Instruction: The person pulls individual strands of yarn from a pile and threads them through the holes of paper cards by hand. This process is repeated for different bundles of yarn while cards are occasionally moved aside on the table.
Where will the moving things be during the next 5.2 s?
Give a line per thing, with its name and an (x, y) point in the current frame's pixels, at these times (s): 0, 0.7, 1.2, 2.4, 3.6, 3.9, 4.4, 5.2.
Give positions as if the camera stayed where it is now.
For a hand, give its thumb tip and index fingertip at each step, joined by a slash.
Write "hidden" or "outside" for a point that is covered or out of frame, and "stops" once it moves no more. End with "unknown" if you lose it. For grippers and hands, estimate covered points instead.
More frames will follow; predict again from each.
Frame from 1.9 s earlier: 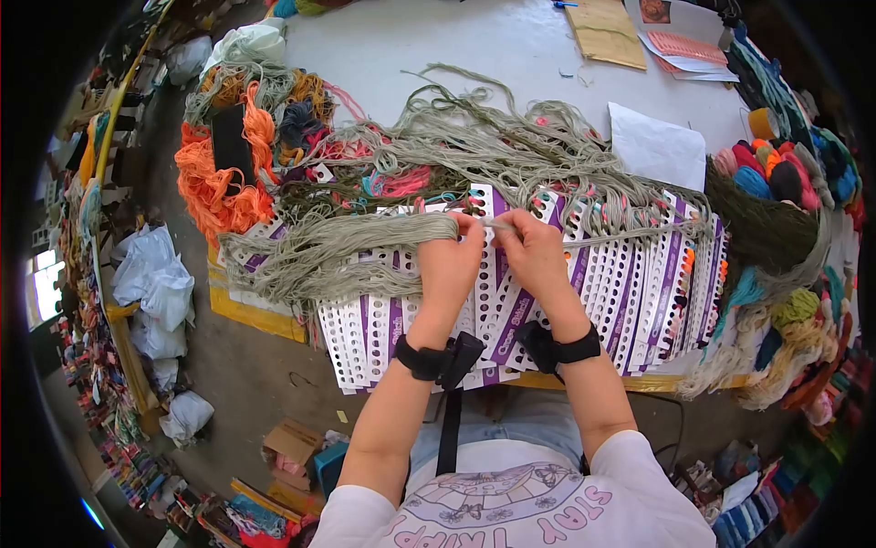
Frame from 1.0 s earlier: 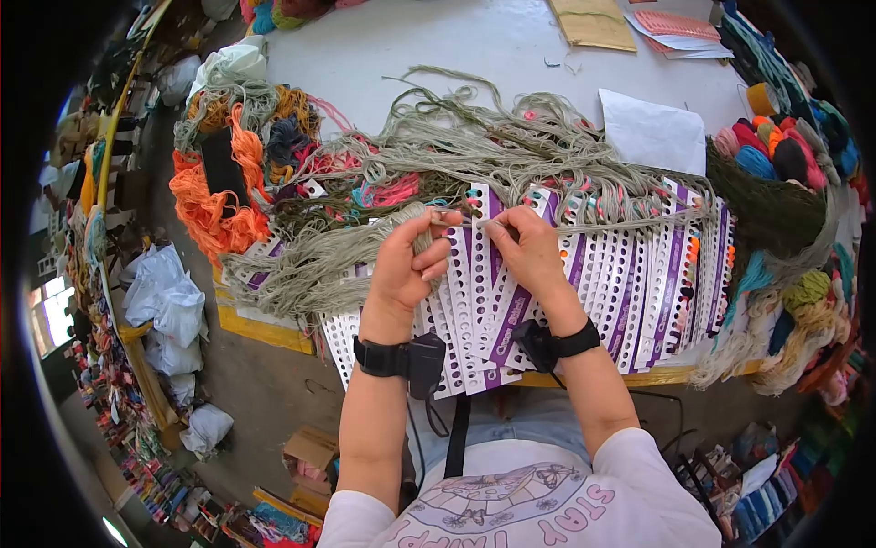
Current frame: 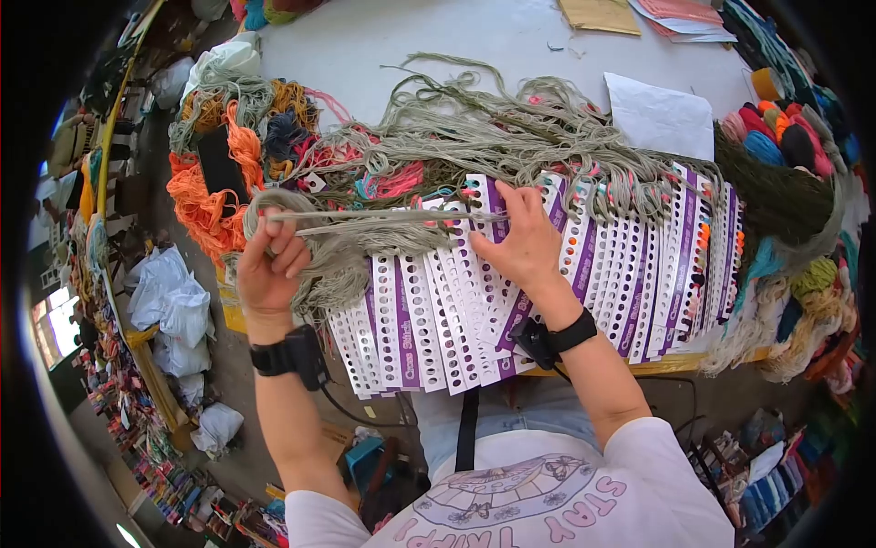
grey-green yarn bundle: (335, 249) (337, 248) (344, 249) (327, 266) (269, 370) (181, 367) (238, 453) (272, 493)
grey-green yarn strand: (383, 215) (343, 194) stops
white and purple punched card: (491, 295) (475, 300) (493, 329) (518, 336) hidden hidden hidden hidden
left hand: (275, 223)/(292, 210) (446, 253)/(441, 247) (471, 233)/(473, 239) (471, 241)/(473, 242) (160, 356)/(168, 368) unknown
right hand: (484, 234)/(507, 188) (483, 238)/(481, 224) (482, 277)/(494, 216) (511, 274)/(529, 224) (483, 279)/(499, 227) (481, 273)/(500, 222) (405, 466)/(394, 418) (507, 495)/(493, 454)

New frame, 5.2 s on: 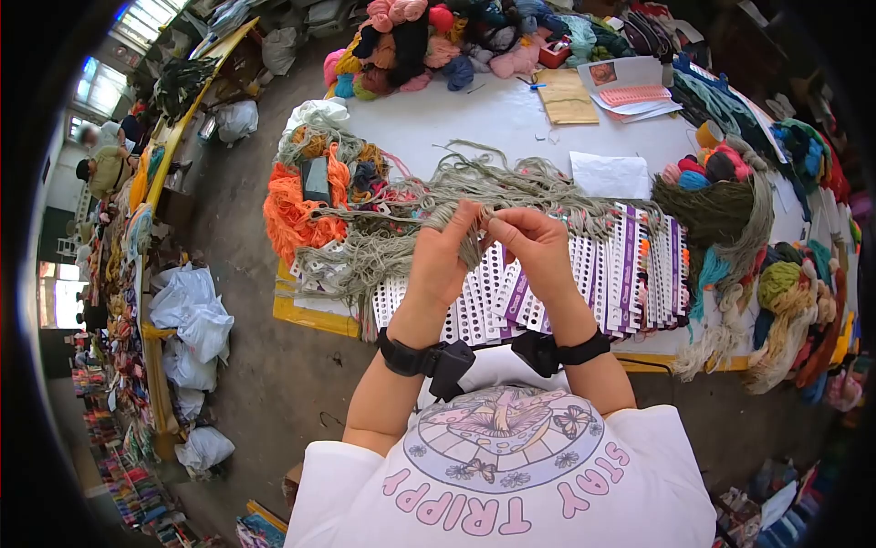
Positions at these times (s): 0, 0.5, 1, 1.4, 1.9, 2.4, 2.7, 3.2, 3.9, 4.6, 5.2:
grey-green yarn bundle: (390, 251) (378, 252) (336, 274) (361, 243) (398, 238) (397, 240) (398, 245) (401, 244) (411, 237) (393, 236) (398, 241)
grey-green yarn strand: hidden (482, 217) (616, 270) (572, 222) (540, 224) (538, 226) (539, 229) (540, 231) (542, 224) (430, 212) (420, 203)
left hand: (465, 204)/(477, 207) (414, 205)/(432, 211) (196, 294)/(199, 290) (404, 231)/(414, 230) (483, 233)/(484, 236) (484, 240)/(482, 243) (473, 239)/(474, 239) (482, 239)/(482, 242) (492, 251)/(491, 250) (387, 225)/(387, 224) (472, 238)/(472, 244)
right hand: (495, 225)/(490, 220) (523, 203)/(517, 202) (769, 246)/(769, 254) (540, 217)/(531, 218) (489, 236)/(484, 232) (491, 241)/(489, 237) (494, 237)/(494, 238) (491, 243)/(493, 239) (494, 234)/(498, 239) (482, 247)/(477, 240) (478, 253)/(484, 226)

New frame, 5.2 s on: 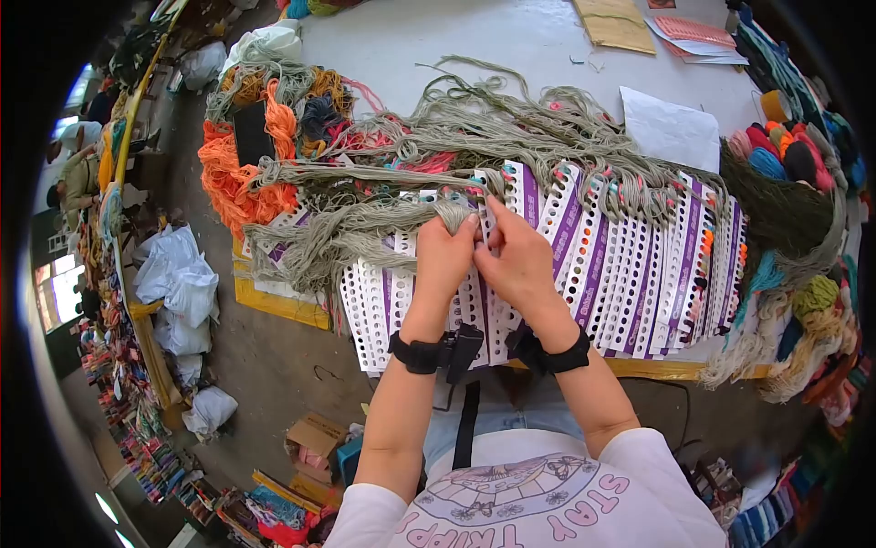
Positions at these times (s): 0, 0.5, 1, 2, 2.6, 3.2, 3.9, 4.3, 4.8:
grey-green yarn bundle: (356, 229) (359, 230) (361, 231) (359, 230) (320, 218) (370, 215) (360, 207) (249, 275) (189, 396)
white and purple punched card: (490, 299) (519, 298) (507, 299) (512, 293) (516, 298) (514, 305) (517, 296) hidden hidden
left hand: (474, 219)/(474, 226) (472, 231)/(466, 231) (477, 219)/(476, 215) (463, 235)/(472, 234) (334, 185)/(345, 161) (488, 218)/(483, 212) (416, 220)/(419, 210) (102, 316)/(110, 345) (204, 336)/(246, 287)
right hand: (483, 248)/(495, 202) (507, 243)/(519, 200) (496, 247)/(505, 205) (504, 241)/(522, 203) (512, 243)/(525, 202) (504, 243)/(518, 201) (511, 238)/(529, 194) (483, 248)/(498, 202) (426, 280)/(422, 248)

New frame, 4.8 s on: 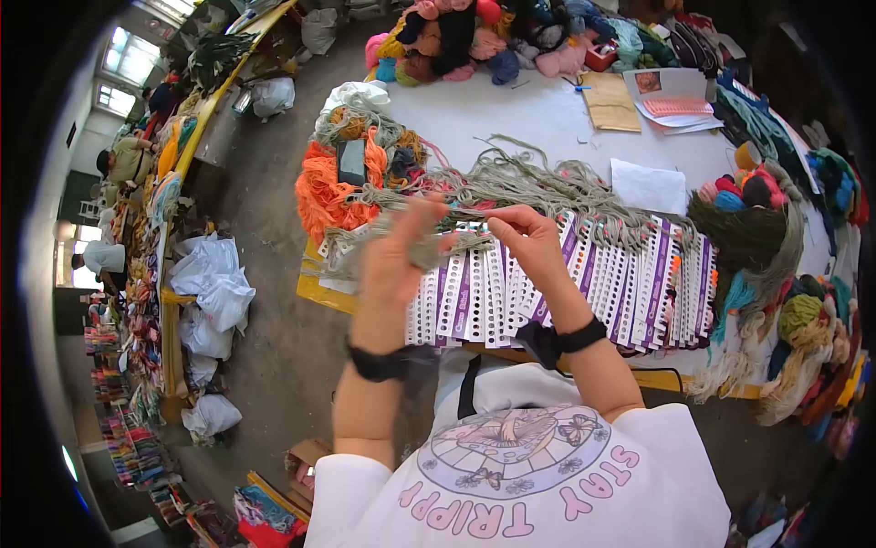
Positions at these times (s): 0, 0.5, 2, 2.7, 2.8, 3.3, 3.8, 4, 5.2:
grey-green yarn bundle: (363, 244) (418, 253) (372, 249) (418, 237) (418, 237) (423, 236) (426, 234) stops
grey-green yarn strand: hidden hidden (702, 282) (583, 244) (582, 244) (577, 244) (575, 245) (575, 245) (567, 241)
white and purple punched card: (495, 290) (495, 290) (495, 290) (495, 290) (513, 287) (510, 285) stops
left hand: (413, 202)/(428, 198) (494, 210)/(516, 213) (232, 245)/(242, 256) (504, 239)/(503, 239) (505, 236)/(502, 237) (503, 235)/(506, 236) (507, 234)/(508, 238) (508, 234)/(509, 237) (488, 228)/(490, 232)
right hand: (493, 223)/(491, 213) (528, 235)/(524, 231) (766, 233)/(764, 230) (515, 238)/(516, 237) stops

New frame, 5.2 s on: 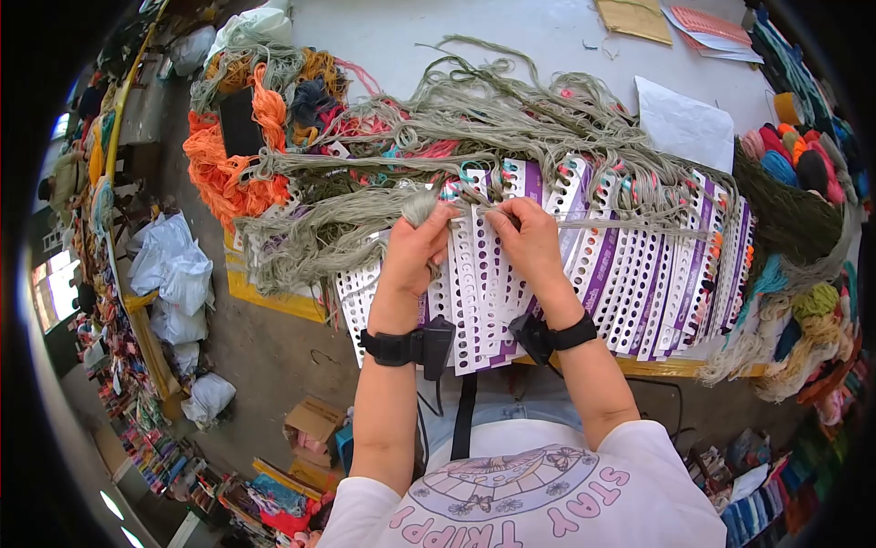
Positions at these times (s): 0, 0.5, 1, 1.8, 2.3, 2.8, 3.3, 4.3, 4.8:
grey-green yarn bundle: (335, 227) (350, 230) (293, 227) (349, 237) (312, 269) (187, 364) (197, 449) (292, 485) (299, 489)
grey-green yarn strand: (582, 223) (433, 198) (358, 178) (358, 178) (358, 178) (358, 178) hidden hidden hidden
white and purple punched card: (483, 288) (484, 290) (462, 285) (509, 312) (514, 321) (495, 343) hidden hidden hidden
left hand: (444, 207)/(449, 212) (358, 160)/(367, 167) (335, 215)/(338, 209) (487, 229)/(487, 228) (396, 250)/(401, 230) unknown
right hand: (494, 214)/(498, 212) (473, 229)/(497, 194) (487, 218)/(484, 203) (513, 247)/(523, 205) (507, 248)/(517, 206) (481, 252)/(492, 207) (419, 314)/(417, 288) (565, 466)/(545, 430) (592, 471)/(558, 440)

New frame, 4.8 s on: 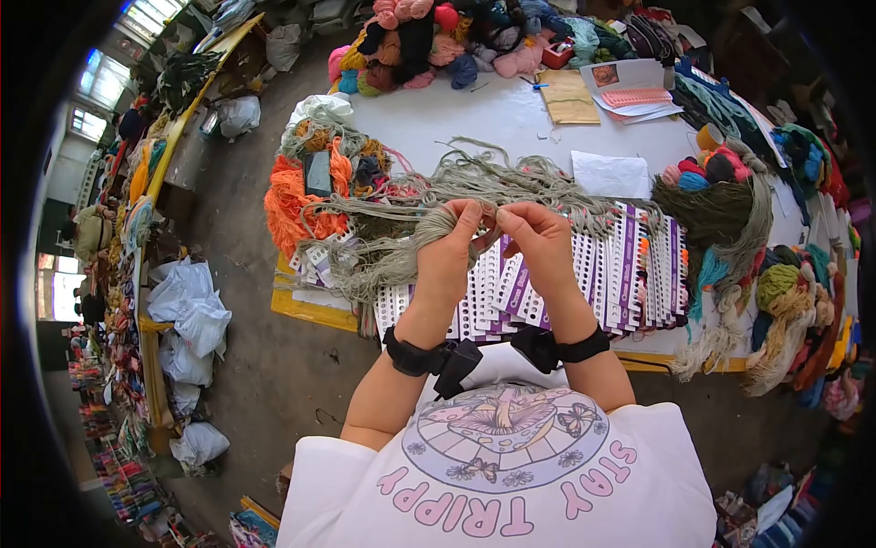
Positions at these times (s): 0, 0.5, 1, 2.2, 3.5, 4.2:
grey-green yarn bundle: (394, 249) (394, 250) (398, 243) (385, 243) (380, 241) (369, 238)
grey-green yarn strand: hidden hidden (488, 219) (534, 245) (535, 244) (402, 211)
white and purple punched card: (486, 290) (486, 290) (486, 290) (486, 290) (467, 285) (465, 287)
left hand: (472, 205)/(481, 210) (472, 211)/(478, 209) (333, 218)/(341, 220) (472, 236)/(470, 236) (442, 228)/(448, 230) (341, 173)/(343, 177)
right hand: (505, 212)/(495, 214) (493, 219)/(486, 219) (578, 194)/(565, 191) (468, 240)/(467, 237) (478, 235)/(480, 234) (463, 255)/(478, 228)

